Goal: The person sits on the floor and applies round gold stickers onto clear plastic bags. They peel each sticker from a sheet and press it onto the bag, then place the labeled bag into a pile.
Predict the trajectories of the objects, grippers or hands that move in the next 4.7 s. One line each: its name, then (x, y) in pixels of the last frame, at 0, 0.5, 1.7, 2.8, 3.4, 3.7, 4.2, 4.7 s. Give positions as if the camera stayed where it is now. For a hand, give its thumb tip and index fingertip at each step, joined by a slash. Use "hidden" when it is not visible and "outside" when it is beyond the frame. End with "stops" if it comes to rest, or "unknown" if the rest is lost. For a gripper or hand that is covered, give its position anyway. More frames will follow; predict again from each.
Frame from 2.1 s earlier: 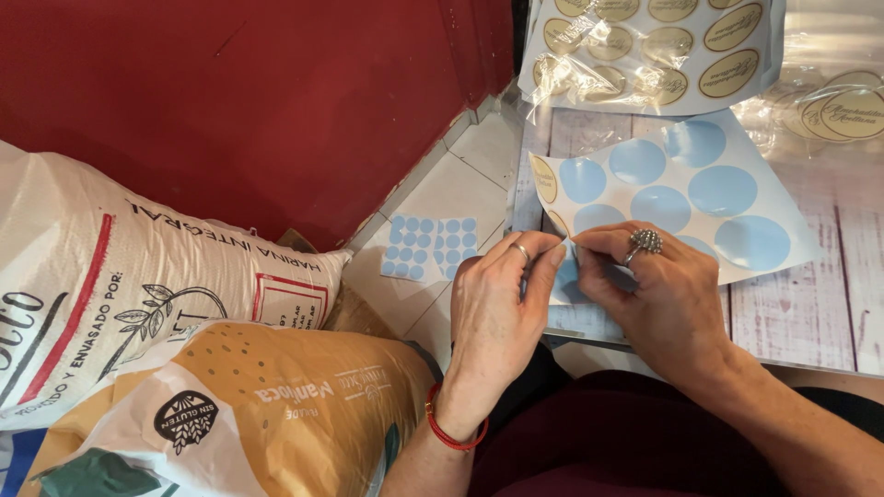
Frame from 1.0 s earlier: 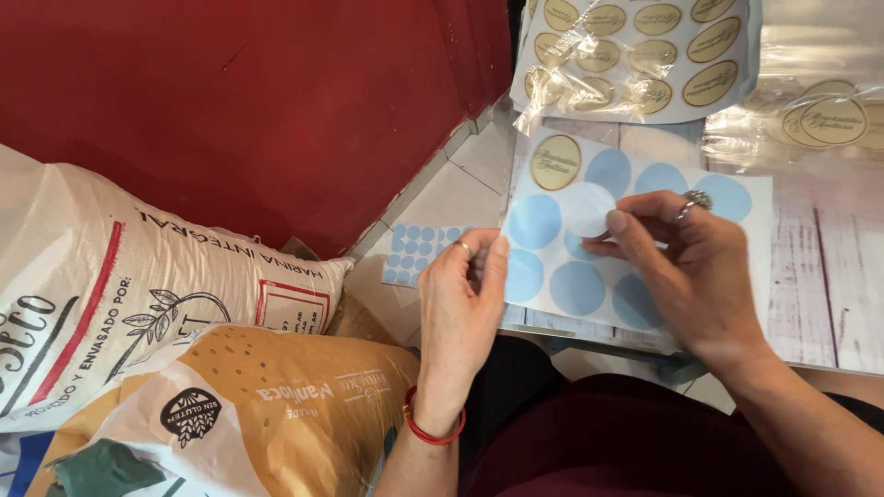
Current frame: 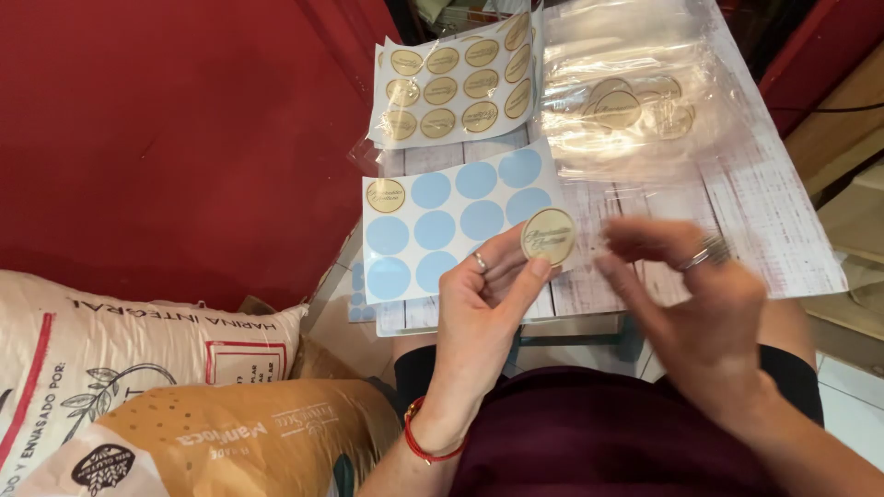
round gold sticker: (547, 237) (615, 234) (735, 174) (659, 206) (655, 212) (647, 208) (636, 212) (643, 217)
clear plastic bag: (622, 248) (622, 248) (622, 248) (622, 248) (622, 248) (622, 248) (622, 248) (639, 212)
left hand: (547, 269)/(545, 225) (583, 266)/(594, 216) (624, 265)/(624, 236) (646, 322)/(665, 273) (647, 323)/(665, 274) (684, 317)/(649, 228) (667, 311)/(639, 236) (652, 325)/(649, 248)
right hand: (596, 272)/(611, 226) (651, 245)/(654, 224) (766, 183)/(787, 170) (689, 203)/(688, 202) (679, 210)/(679, 208) (665, 219)/(673, 205) (663, 244)/(647, 204) (661, 282)/(628, 220)

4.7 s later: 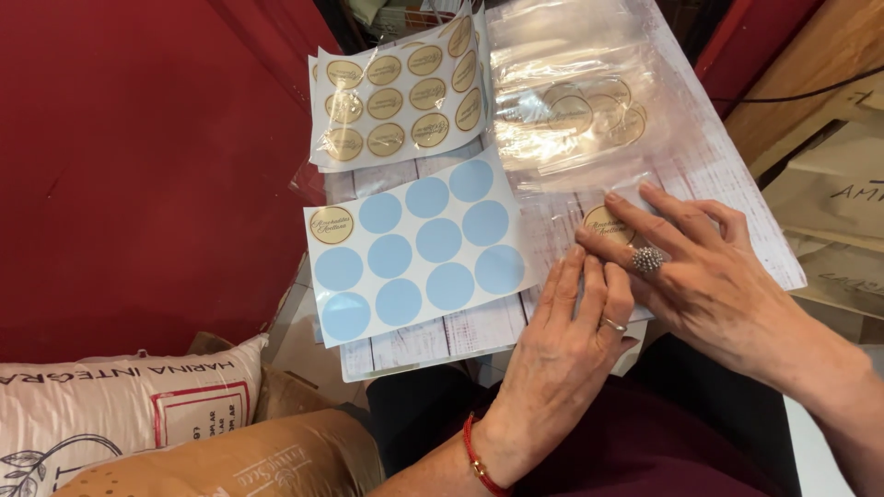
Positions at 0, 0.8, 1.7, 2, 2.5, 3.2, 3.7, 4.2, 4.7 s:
round gold sticker: (608, 228) (607, 273) (670, 338) (639, 230) (564, 132) (567, 91) (558, 84) (554, 62) (554, 62)
clear plastic bag: (605, 232) (607, 275) (661, 305) (648, 210) (564, 105) (567, 80) (563, 66) (553, 52) (553, 52)
left hand: (627, 339)/(617, 263) (611, 334)/(621, 272) (655, 338)/(653, 327) (626, 332)/(626, 318) (598, 340)/(565, 257) (602, 348)/(568, 261) (606, 348)/(565, 260) (608, 352)/(573, 259) (584, 378)/(565, 280)
right hand: (631, 292)/(593, 232) (648, 357)/(629, 280) (689, 301)/(680, 254) (669, 193)/(671, 165) (573, 66)/(602, 14) (577, 53)/(575, 65) outside/(590, 6) (586, 21)/(623, 9) (424, 180)/(414, 150)

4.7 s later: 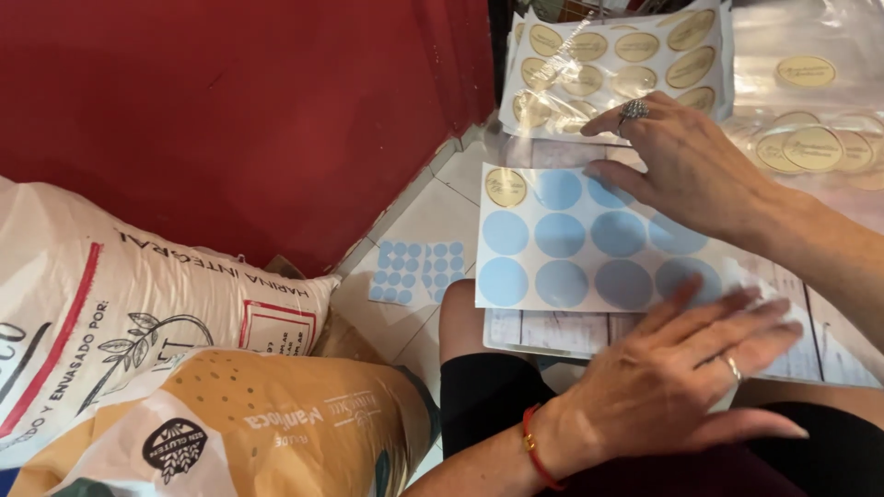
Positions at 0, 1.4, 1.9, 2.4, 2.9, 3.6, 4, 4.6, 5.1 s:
round gold sticker: (506, 186) (506, 186) (506, 186) (506, 186) (506, 186) (506, 186) (506, 186) (506, 186) (517, 171)
clear plastic bag: (566, 104) (669, 272) (820, 281) (862, 319) (806, 303) outside (835, 193) (797, 233) (793, 233)
left hand: (791, 426)/(787, 317) (693, 171)/(689, 151) outside/(859, 232) (753, 420)/(754, 406) (654, 353)/(659, 368) (797, 104)/(825, 84) (831, 34)/(851, 43) (736, 275)/(784, 232) (515, 221)/(484, 192)
right hand: (600, 165)/(598, 132) (738, 398)/(687, 375) outside/(870, 216) outside outside outside (821, 343)/(835, 323) (814, 363)/(799, 332) (708, 326)/(700, 288)

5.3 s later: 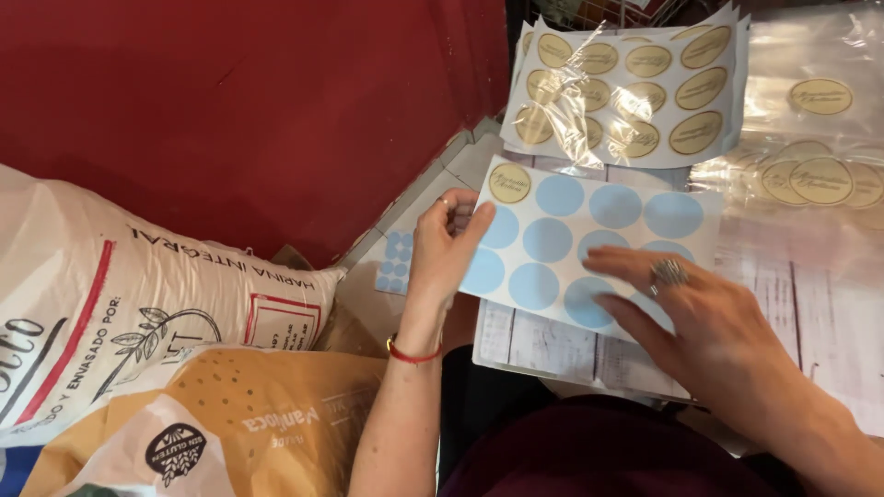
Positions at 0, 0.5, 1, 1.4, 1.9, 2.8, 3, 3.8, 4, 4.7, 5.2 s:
backing sheet with blue circles: (577, 246) (629, 269) (636, 279) (662, 279) (558, 256) (487, 191) stops
round gold sticker: (508, 182) (526, 194) (544, 202) (558, 202) (723, 185) (818, 312) (822, 298) outside outside (763, 290) (758, 291)
clear plastic bag: (794, 269) (794, 269) (794, 269) (794, 269) (794, 269) (794, 269) (794, 269) (773, 260) (774, 261) (755, 274) (755, 274)
left hand: (492, 215)/(488, 211) (510, 242)/(512, 230) (537, 258)/(537, 239) (548, 254)/(544, 234) (443, 232)/(442, 223) (747, 308)/(746, 300) (818, 316)/(810, 293) (761, 349)/(787, 276) (739, 352)/(753, 275) (720, 351)/(738, 284) (719, 354)/(734, 288)
right hand: (607, 308)/(597, 265) (537, 249)/(532, 222) (572, 248)/(561, 225) (591, 240)/(592, 214) (761, 198)/(753, 187) (810, 372)/(841, 335) (797, 378)/(832, 325) outside outside (800, 295)/(791, 298) (795, 291)/(787, 290)

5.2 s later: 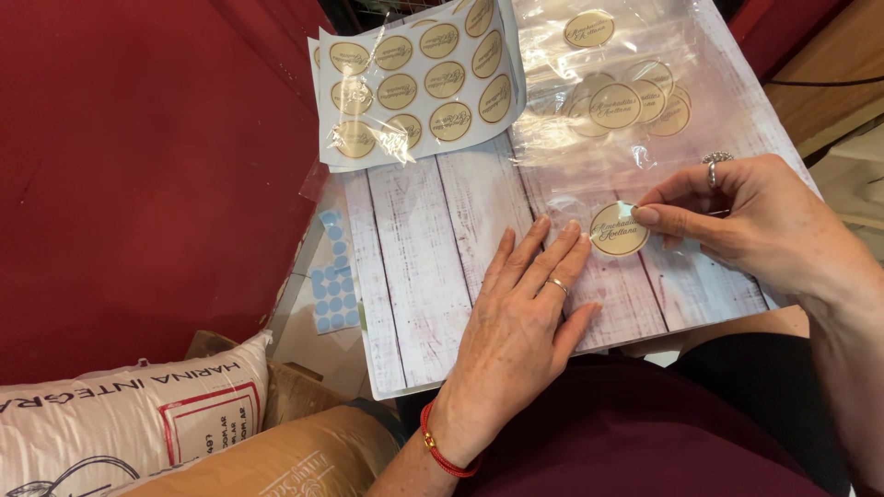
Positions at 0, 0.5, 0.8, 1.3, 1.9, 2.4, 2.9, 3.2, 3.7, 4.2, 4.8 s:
left hand: (596, 307)/(585, 242) (593, 308)/(584, 241) (592, 309)/(583, 241) (593, 308)/(578, 233) (600, 317)/(545, 202) (600, 315)/(556, 213) (600, 315)/(560, 213) (600, 312)/(582, 224) (602, 308)/(601, 239) (608, 313)/(568, 217) (618, 323)/(584, 226)
right hand: (646, 218)/(641, 219) (642, 218)/(636, 220) (641, 224)/(634, 223) (644, 223)/(636, 226) (647, 223)/(640, 228) (647, 227)/(639, 228) (643, 228)/(636, 224) (633, 236)/(635, 232) (635, 257)/(630, 205) (607, 321)/(609, 219) (640, 361)/(650, 243)

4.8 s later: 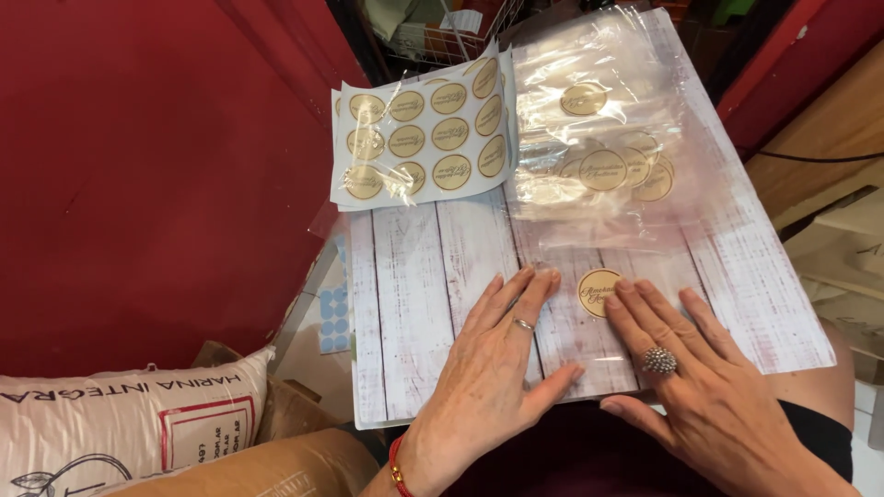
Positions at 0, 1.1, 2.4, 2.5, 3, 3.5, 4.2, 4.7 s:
round gold sticker: (601, 293) (594, 240) (650, 170) stops
clear plastic bag: (598, 273) (589, 181) (648, 140) stops
full sheet of gold stickers: (427, 137) (427, 137) (427, 137) (421, 149) (441, 132) (450, 128) stops
clear plastic bag: (387, 162) (387, 162) (387, 162) (383, 173) (436, 186) (451, 185) (453, 193) (452, 177)
left hand: (576, 367)/(551, 272) (560, 94)/(555, 78) (360, 221)/(328, 199) (351, 223)/(339, 218) (376, 290)/(368, 275) (381, 297)/(363, 268) stops
right hand: (601, 406)/(613, 293) (617, 88)/(615, 75) (480, 164)/(505, 162) (460, 187)/(478, 168) (492, 109)/(527, 105) (507, 90)/(505, 48) (503, 121)/(506, 56) (504, 117)/(513, 61)

